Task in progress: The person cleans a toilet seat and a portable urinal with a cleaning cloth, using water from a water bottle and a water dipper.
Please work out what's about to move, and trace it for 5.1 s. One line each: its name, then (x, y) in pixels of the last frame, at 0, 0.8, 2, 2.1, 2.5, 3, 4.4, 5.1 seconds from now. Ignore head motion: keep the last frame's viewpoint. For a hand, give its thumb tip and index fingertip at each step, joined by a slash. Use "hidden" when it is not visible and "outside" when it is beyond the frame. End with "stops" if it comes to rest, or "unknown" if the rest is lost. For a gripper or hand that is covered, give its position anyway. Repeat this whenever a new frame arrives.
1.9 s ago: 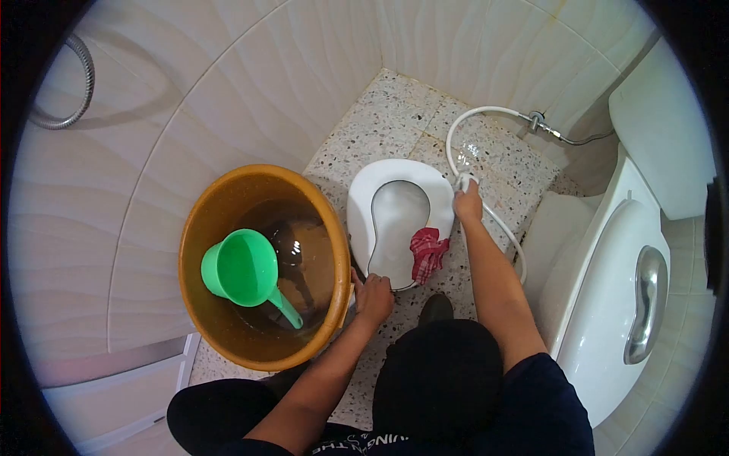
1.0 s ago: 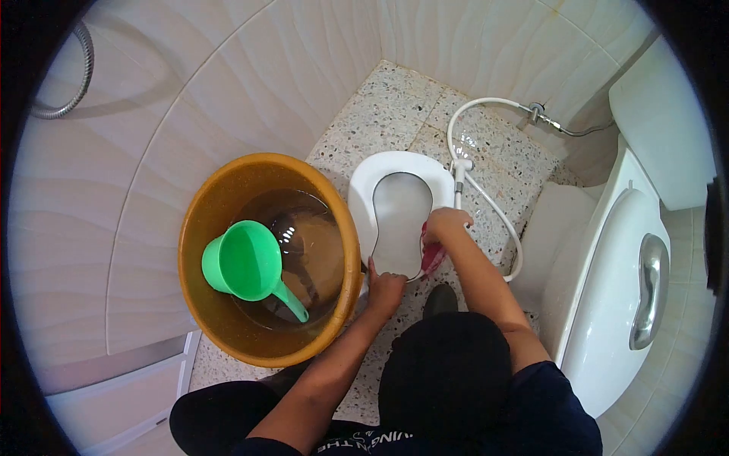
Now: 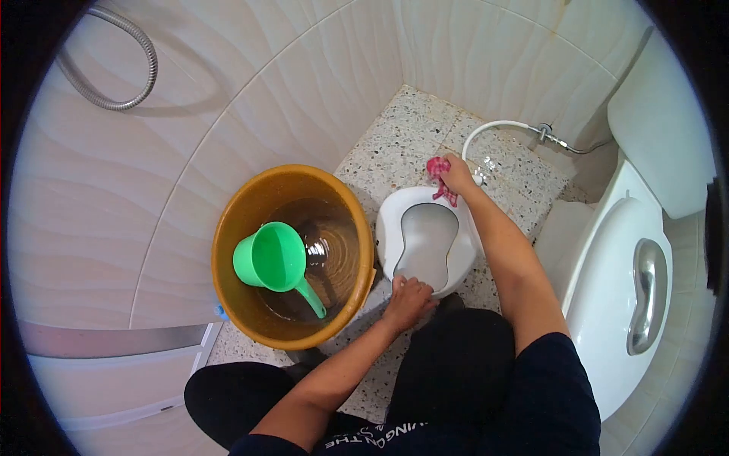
red checked cleaning cloth: (441, 179) (383, 246) (450, 243) (440, 257) hidden hidden (452, 204) (480, 186)
white bidet sprayer with hose: (414, 165) (414, 165) (414, 165) (410, 164) (406, 144) (459, 133) (425, 168) (425, 168)
left hand: (437, 303)/(427, 294) (410, 311)/(411, 309) (410, 311)/(411, 309) (410, 311)/(410, 310) (410, 311)/(410, 310) (409, 314)/(409, 310) (425, 304)/(420, 298) (459, 256)/(441, 257)
right hand: (440, 171)/(442, 160) (382, 250)/(370, 238) (429, 239)/(447, 243) (423, 255)/(436, 253) (463, 197)/(467, 195) (472, 205)/(481, 207) (455, 195)/(454, 194) (481, 166)/(480, 176)

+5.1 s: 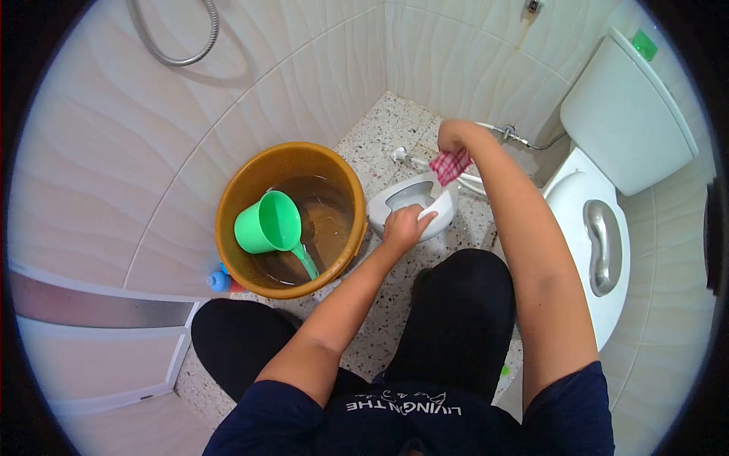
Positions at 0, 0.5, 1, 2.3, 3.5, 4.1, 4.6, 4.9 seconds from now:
white bedpan urinal: (412, 206) (417, 220) (427, 211) (427, 218) (429, 218) (420, 211) (420, 212) (427, 214)
red checked cleaning cloth: (450, 165) (458, 163) (453, 172) (445, 183) (472, 223) (454, 203) (449, 193) (479, 202)
left hand: (435, 215)/(420, 218) (401, 181)/(399, 208) (410, 178)/(400, 192) (407, 177)/(396, 195) (403, 160)/(396, 180) (407, 175)/(397, 183) (404, 222)/(414, 184) (394, 219)/(406, 183)
right hand: (451, 148)/(450, 156) (457, 136)/(460, 128) (450, 173)/(446, 170) (442, 188)/(441, 178) (455, 245)/(471, 212) (447, 227)/(455, 193) (445, 196)/(449, 189) (476, 207)/(475, 203)

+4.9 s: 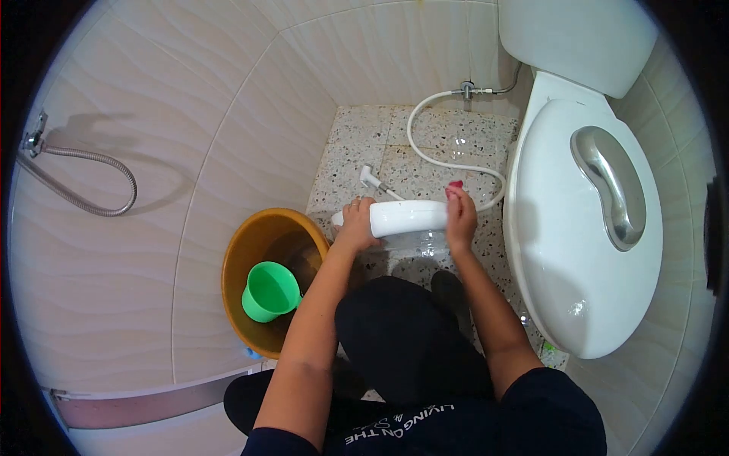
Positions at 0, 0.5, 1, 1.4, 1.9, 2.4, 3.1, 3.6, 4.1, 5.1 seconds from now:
white bedpan urinal: (408, 223) (407, 221) (403, 220) (412, 222) (392, 217) (392, 211) (388, 204) (383, 204) (378, 205) (375, 202)
red checked cleaning cloth: (454, 189) (461, 214) (426, 206) (383, 207) (404, 173) (371, 181) (426, 225) (367, 186) (378, 206) (420, 192)
left hand: (377, 243)/(373, 203) (373, 240)/(370, 202) (369, 237)/(359, 207) (385, 237)/(368, 188) (378, 232)/(351, 211) (373, 228)/(345, 209) (371, 217)/(340, 200) (356, 207)/(331, 203) (356, 206)/(328, 197) (366, 214)/(334, 200)
right hand: (452, 197)/(451, 192) (439, 234)/(457, 200) (426, 226)/(424, 191) (393, 220)/(377, 196) (394, 174)/(397, 166) (369, 195)/(366, 174) (432, 200)/(431, 204) (364, 207)/(370, 178) (375, 228)/(381, 199) (412, 197)/(422, 185)

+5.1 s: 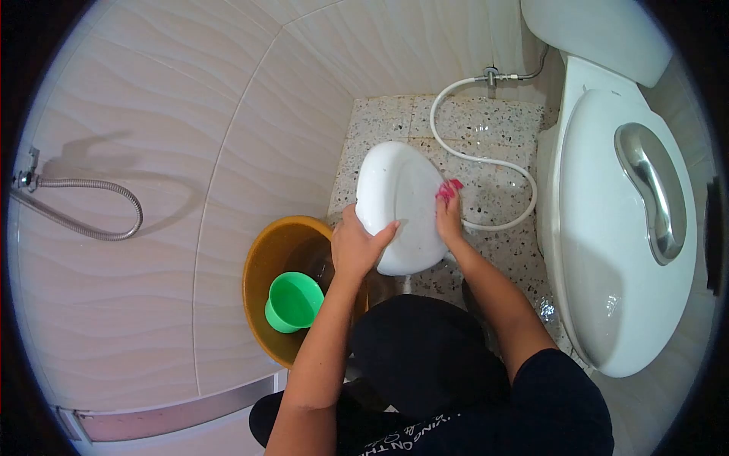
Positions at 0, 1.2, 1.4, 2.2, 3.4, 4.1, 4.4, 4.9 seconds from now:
white bedpan urinal: (402, 209) (424, 223) (429, 219) (440, 222) (425, 239) (436, 236) (448, 247) (448, 242)
red checked cleaning cloth: (449, 190) (449, 173) (454, 177) (435, 227) (443, 256) (425, 179) (418, 225) (467, 181)
left hand: (393, 222)/(357, 207) (424, 221)/(399, 182) (430, 232)/(402, 195) (441, 272)/(414, 232) (420, 290)/(388, 255) (430, 274)/(407, 235) (437, 289)/(422, 251) (433, 288)/(416, 251)
right hand: (441, 196)/(450, 182) (446, 181)/(446, 166) (452, 183)/(452, 167) (438, 244)/(435, 225) (446, 230)/(434, 240) (417, 186)/(418, 180) (420, 237)/(427, 227) (466, 183)/(466, 182)

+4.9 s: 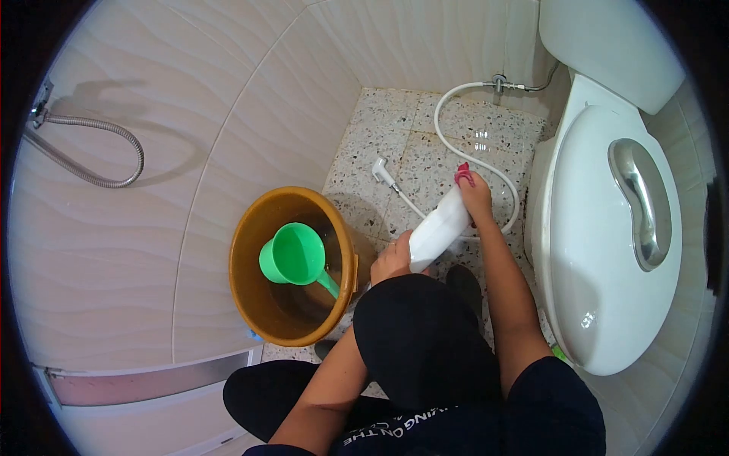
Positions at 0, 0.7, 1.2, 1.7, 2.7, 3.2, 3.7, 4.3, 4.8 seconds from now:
white bedpan urinal: (441, 228) (455, 202) (441, 210) (428, 212) (428, 209) (429, 209) (426, 211) (430, 211) (424, 217)
red checked cleaning cloth: (464, 176) (469, 230) (478, 225) (486, 222) (441, 236) (382, 195) (410, 148) (457, 115) (472, 141)
left hand: (421, 271)/(409, 233) (436, 256)/(417, 221) (444, 262)/(443, 219) (448, 264)/(444, 221) (405, 261)/(390, 252) (401, 263)/(397, 257) (421, 271)/(407, 254) (429, 261)/(425, 241) (454, 254)/(434, 248)
right hand: (463, 177)/(462, 177) (496, 184)/(465, 179) (496, 195)/(477, 194) (487, 199)/(484, 200) (442, 252)/(438, 233) (389, 205)/(382, 190) (400, 139)/(405, 136) (477, 88)/(469, 87) (471, 135)/(473, 140)

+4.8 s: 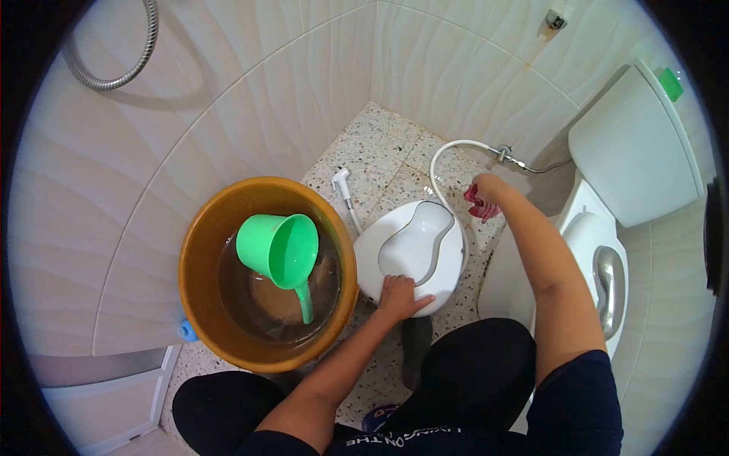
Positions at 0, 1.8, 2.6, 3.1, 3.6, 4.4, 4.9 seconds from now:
white bedpan urinal: (410, 255) (405, 174) (375, 159) (381, 167) (392, 197) (384, 230) (388, 239)
red checked cleaning cloth: (481, 202) (461, 236) (461, 236) (461, 236) (452, 243) (435, 199) (423, 202)
white bidet sprayer with hose: (343, 185) (343, 185) (341, 255) (412, 248) (444, 231) (435, 179) (422, 169)
left hand: (432, 299)/(409, 287) (423, 182)/(407, 176) (397, 153)/(376, 145) (407, 184)/(387, 154) (423, 225)/(408, 193) (414, 286)/(401, 247) (405, 189)/(425, 190)
right hand: (477, 195)/(477, 200) (377, 265)/(377, 259) (344, 267)/(350, 254) (409, 262)/(419, 257) (435, 239)/(443, 240) (440, 194)/(444, 194) (432, 192)/(430, 191)

